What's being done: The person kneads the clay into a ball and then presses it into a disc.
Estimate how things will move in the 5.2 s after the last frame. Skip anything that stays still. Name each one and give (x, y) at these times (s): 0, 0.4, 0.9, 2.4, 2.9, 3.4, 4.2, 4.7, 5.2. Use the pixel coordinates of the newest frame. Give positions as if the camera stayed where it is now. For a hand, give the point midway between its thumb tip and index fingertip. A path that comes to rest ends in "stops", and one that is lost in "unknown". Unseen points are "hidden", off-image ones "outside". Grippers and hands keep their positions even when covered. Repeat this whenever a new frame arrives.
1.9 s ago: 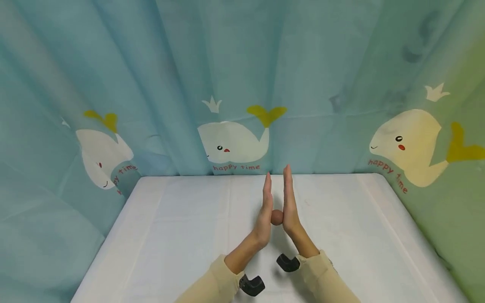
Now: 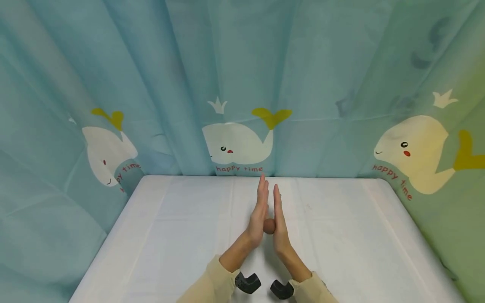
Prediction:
brown clay ball: (269, 226) (277, 222) (273, 224) (269, 222) (269, 220) (276, 217) stops
left hand: (263, 183) (275, 189) (269, 190) (264, 178) (262, 177) (265, 181) (267, 176) stops
right hand: (279, 195) (291, 181) (288, 182) (279, 192) (278, 190) (283, 181) (284, 189) (284, 186) (283, 185)

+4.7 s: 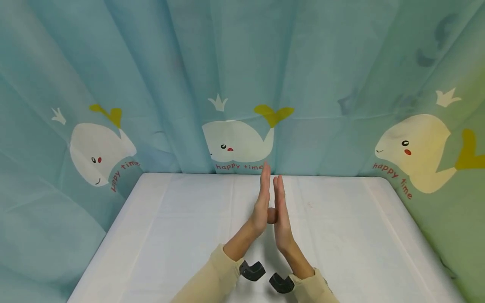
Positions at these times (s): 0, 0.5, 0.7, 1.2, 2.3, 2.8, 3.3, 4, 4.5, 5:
brown clay ball: (271, 215) (274, 216) (274, 217) (271, 218) (283, 214) (279, 212) (278, 214) (277, 214) (277, 219) (276, 219)
left hand: (267, 173) (266, 175) (266, 179) (263, 176) (274, 177) (269, 178) (268, 179) (270, 180) (271, 186) (268, 183)
right hand: (285, 185) (284, 184) (284, 183) (279, 189) (295, 177) (291, 174) (287, 171) (287, 177) stops

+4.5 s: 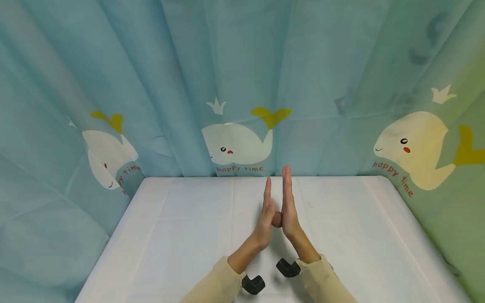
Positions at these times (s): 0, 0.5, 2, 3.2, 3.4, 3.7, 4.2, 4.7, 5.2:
left hand: (270, 187) (267, 184) (275, 180) (267, 186) (263, 180) (271, 184) (268, 181) (272, 181) (264, 178)
right hand: (287, 179) (287, 181) (291, 183) (282, 189) (281, 191) (292, 177) (288, 178) (289, 182) (283, 191)

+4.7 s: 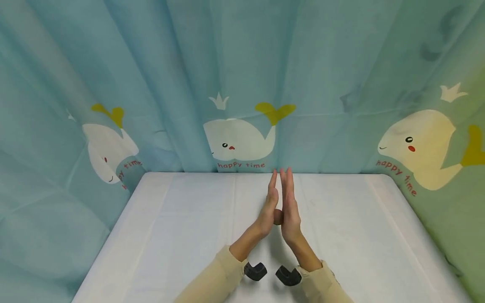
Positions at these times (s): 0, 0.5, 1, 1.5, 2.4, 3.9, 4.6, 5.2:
right hand: (292, 180) (286, 189) (287, 188) (292, 183) (293, 172) (284, 183) (281, 187) (285, 183)

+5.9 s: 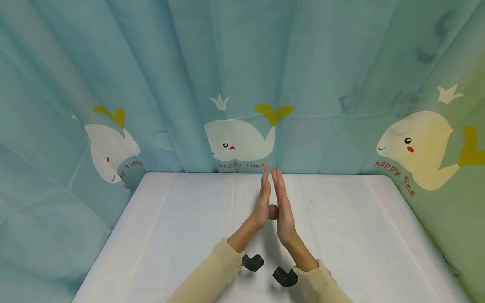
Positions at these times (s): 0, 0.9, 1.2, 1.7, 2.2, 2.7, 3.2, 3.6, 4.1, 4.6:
left hand: (267, 173) (269, 176) (268, 171) (272, 171) (274, 174) (275, 180) (273, 181) (267, 172) (263, 169) (268, 176)
right hand: (283, 180) (286, 175) (281, 182) (283, 184) (289, 178) (289, 176) (291, 172) (283, 184) (283, 184) (289, 182)

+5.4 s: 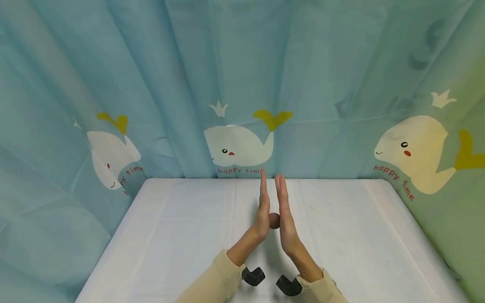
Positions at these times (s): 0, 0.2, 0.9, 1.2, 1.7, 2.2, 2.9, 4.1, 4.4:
left hand: (265, 182) (268, 188) (265, 185) (270, 185) (266, 183) (264, 178) (264, 178) (272, 179) (277, 187)
right hand: (285, 188) (290, 182) (285, 189) (288, 187) (281, 191) (279, 194) (281, 195) (287, 196) (298, 182)

